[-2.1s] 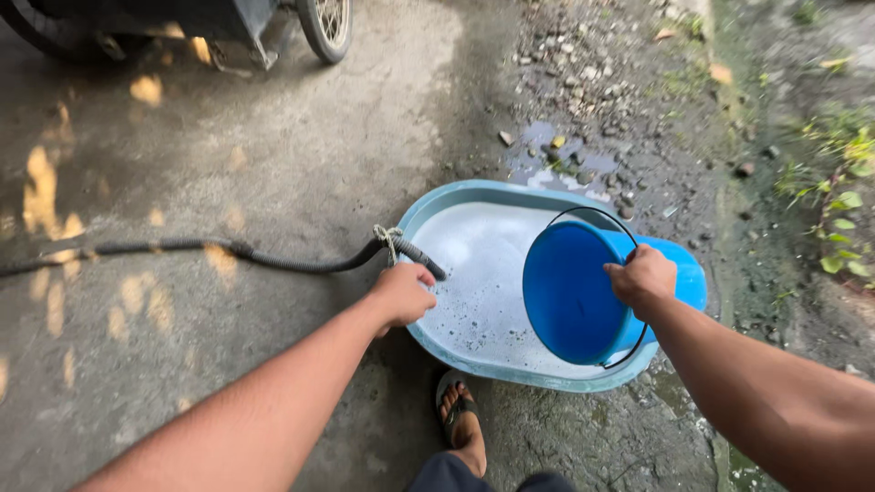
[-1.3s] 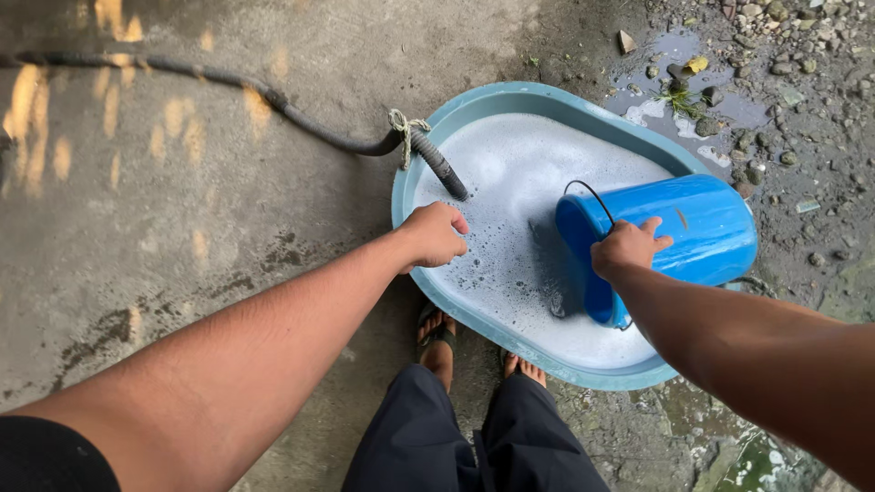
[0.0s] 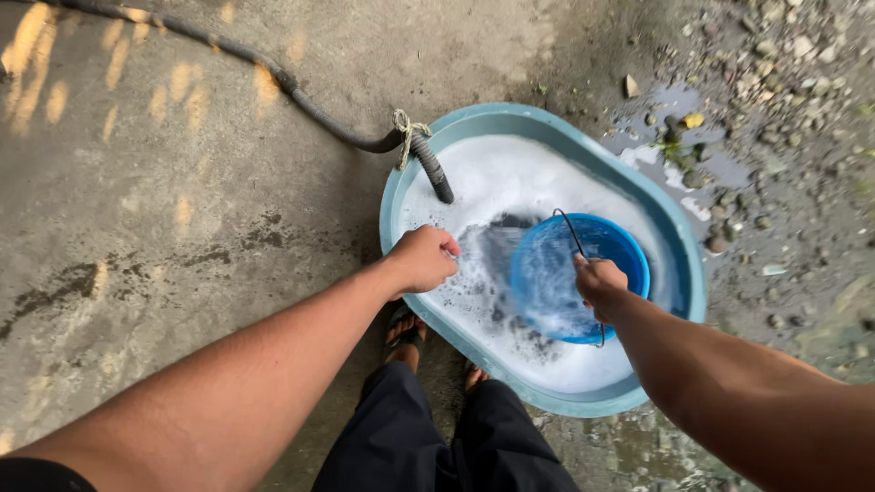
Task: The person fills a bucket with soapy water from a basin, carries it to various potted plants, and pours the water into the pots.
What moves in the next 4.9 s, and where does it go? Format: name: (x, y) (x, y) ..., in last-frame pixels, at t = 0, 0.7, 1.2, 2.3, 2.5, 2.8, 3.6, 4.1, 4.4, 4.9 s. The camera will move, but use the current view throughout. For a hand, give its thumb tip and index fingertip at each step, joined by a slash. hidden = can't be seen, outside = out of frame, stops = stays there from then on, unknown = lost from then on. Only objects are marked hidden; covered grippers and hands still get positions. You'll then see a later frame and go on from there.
blue plastic bucket with wire handle: (580, 277) (610, 308) (468, 256) outside outside outside outside hidden hidden hidden
left hand: (454, 271)/(458, 258) (404, 328)/(408, 311) (254, 347)/(256, 326) outside outside outside unknown
right hand: (580, 257)/(580, 280) (628, 227)/(654, 265) (450, 152)/(491, 171) outside outside outside unknown

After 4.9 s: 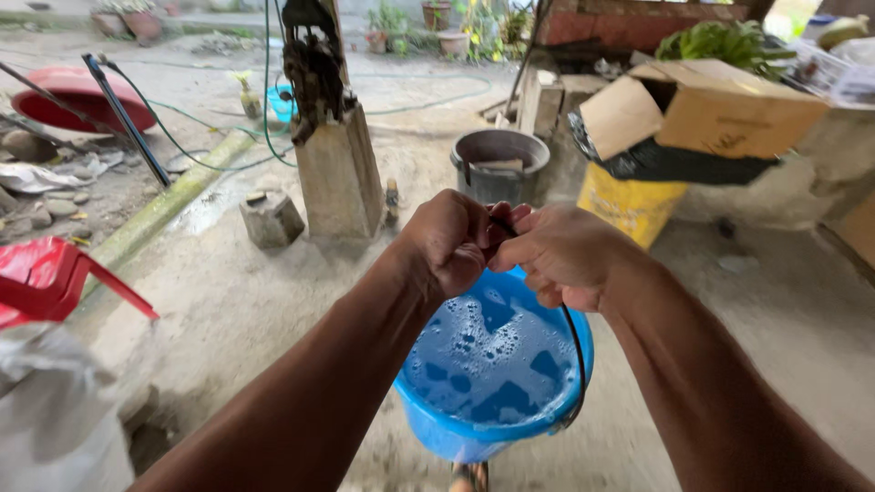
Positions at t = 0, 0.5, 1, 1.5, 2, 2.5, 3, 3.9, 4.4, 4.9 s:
blue plastic bucket with wire handle: (492, 364) (466, 156) (444, 86) (435, 47) (433, 23) (434, 9) outside outside (465, 15) (489, 17)
left hand: (485, 232)/(498, 211) (458, 91)/(465, 80) (441, 43)/(448, 39) (430, 16)/(436, 13) outside outside outside (440, 11)/(437, 18) (463, 31)/(462, 34) (486, 38)/(487, 37)
right hand: (495, 269)/(507, 249) (460, 100)/(469, 92) (440, 48)/(444, 47) (431, 20)/(436, 22) outside/(432, 2) outside outside outside outside outside

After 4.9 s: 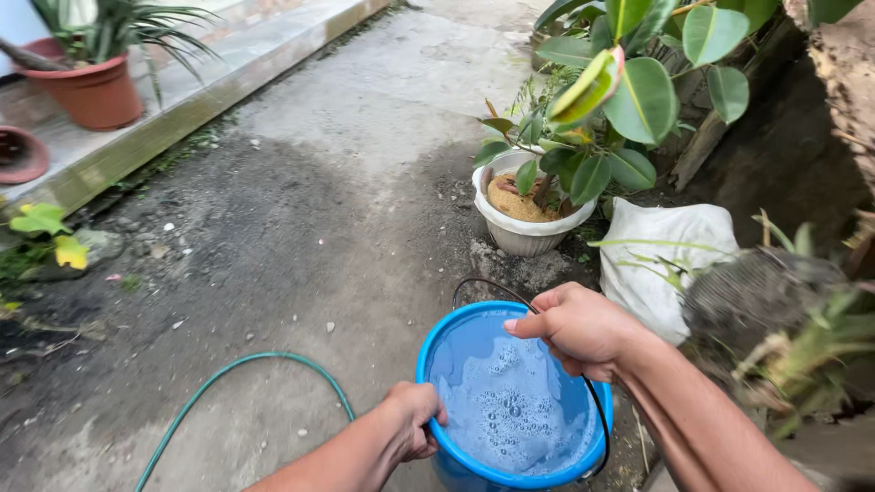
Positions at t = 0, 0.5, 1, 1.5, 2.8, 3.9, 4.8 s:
blue plastic bucket with wire handle: (513, 400) (403, 244) (469, 169) (476, 132) (409, 86) (425, 62) (433, 80)
left hand: (444, 414)/(439, 406) (353, 245)/(366, 263) (467, 167)/(463, 168) (469, 135)/(465, 137) (406, 85)/(402, 89) (432, 47)/(430, 44) (472, 81)/(463, 80)
right hand: (510, 322)/(536, 335) (409, 175)/(427, 183) (486, 118)/(494, 123) (481, 79)/(488, 86) (440, 40)/(437, 54) (440, 87)/(432, 93) (453, 65)/(447, 61)

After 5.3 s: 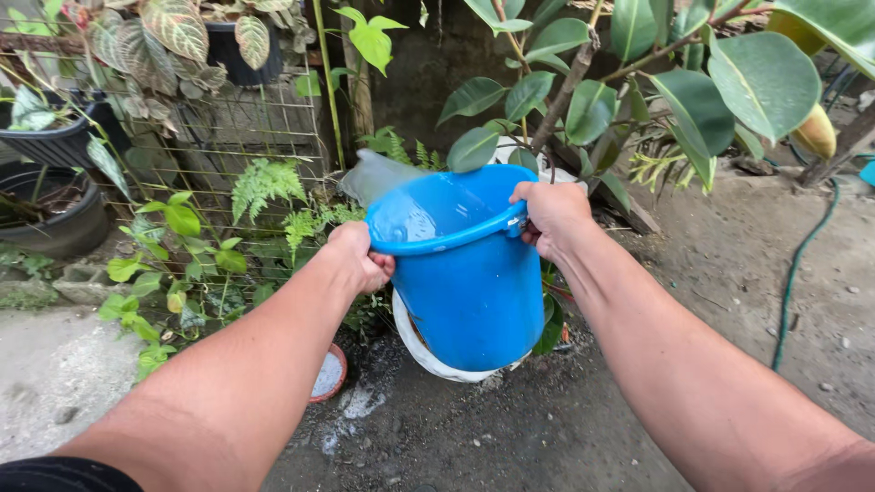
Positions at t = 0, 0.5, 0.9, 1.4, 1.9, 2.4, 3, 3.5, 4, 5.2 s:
blue plastic bucket with wire handle: (462, 267) (515, 335) (529, 334) (443, 206) (580, 366) (469, 367) (253, 284) (348, 426) (240, 427) outside
left hand: (364, 234)/(377, 241) (414, 288)/(426, 293) (419, 320)/(426, 319) (336, 201)/(358, 201) (459, 333)/(472, 339) (371, 382)/(374, 380) (157, 280)/(171, 282) (257, 405)/(263, 417) (203, 384)/(198, 408) outside
right hand: (515, 194)/(526, 204) (563, 256)/(575, 267) (526, 228)/(542, 239) (487, 129)/(501, 137) (607, 275)/(621, 285) (438, 270)/(455, 277) (286, 213)/(297, 217) (354, 343)/(362, 354) (278, 362)/(287, 369) outside

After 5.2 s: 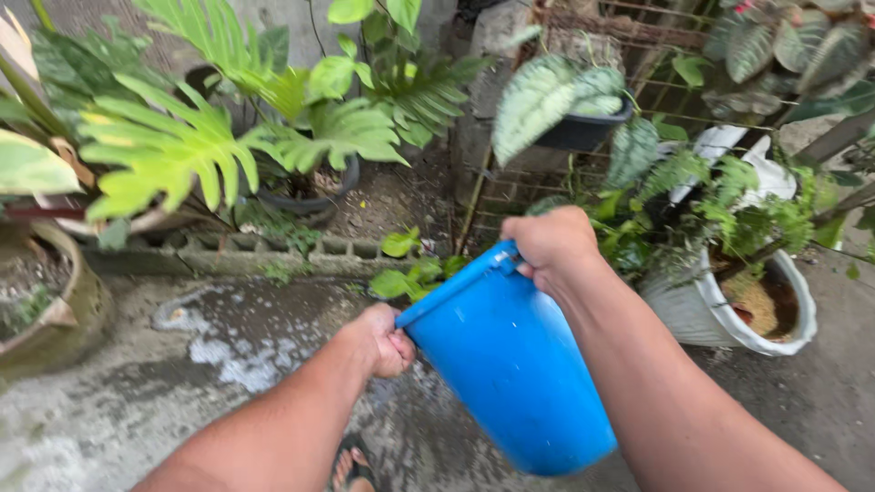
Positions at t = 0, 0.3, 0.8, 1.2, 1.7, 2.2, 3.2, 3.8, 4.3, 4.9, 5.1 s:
blue plastic bucket with wire handle: (510, 358) (412, 197) (428, 196) (497, 302) (439, 154) outside (430, 209) outside outside outside outside
left hand: (406, 315)/(396, 321) (330, 189)/(317, 184) (353, 149)/(347, 148) (409, 247)/(408, 264) (394, 160)/(363, 172) outside/(179, 52) (386, 195)/(349, 203) outside/(726, 446) outside outside outside
right hand: (507, 227)/(522, 241) (385, 50)/(408, 75) (480, 126)/(485, 142) (509, 197)/(521, 211) (447, 61)/(465, 68) outside (440, 117)/(462, 139) outside outside outside outside

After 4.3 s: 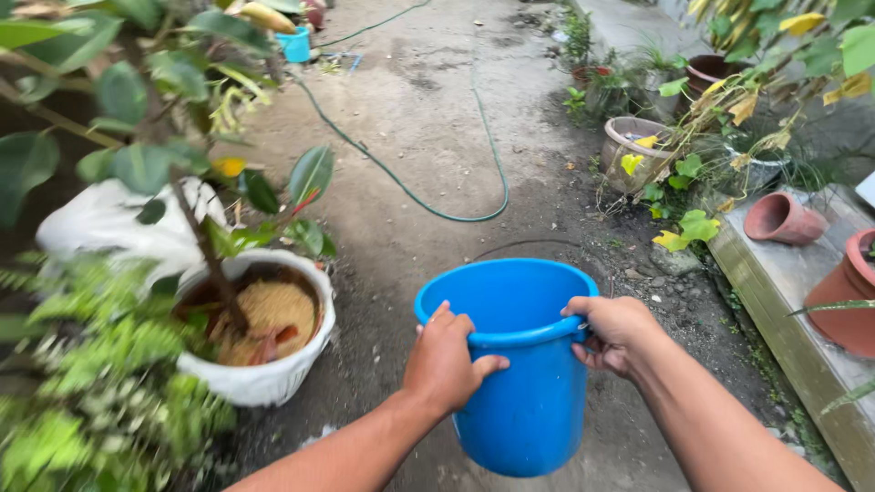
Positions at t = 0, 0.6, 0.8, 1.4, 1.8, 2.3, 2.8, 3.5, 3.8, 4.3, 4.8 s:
blue plastic bucket with wire handle: (513, 362) (482, 130) (464, 95) (392, 28) (319, 7) outside outside outside outside outside outside
left hand: (502, 368)/(469, 333) (478, 130)/(464, 111) (461, 94)/(450, 78) (388, 26)/(380, 13) (319, 3)/outside outside outside outside outside outside outside
right hand: (562, 308)/(575, 314) (516, 114)/(528, 122) (497, 90)/(506, 95) (416, 35)/(420, 37) (338, 13)/(343, 14) outside outside outside outside outside outside

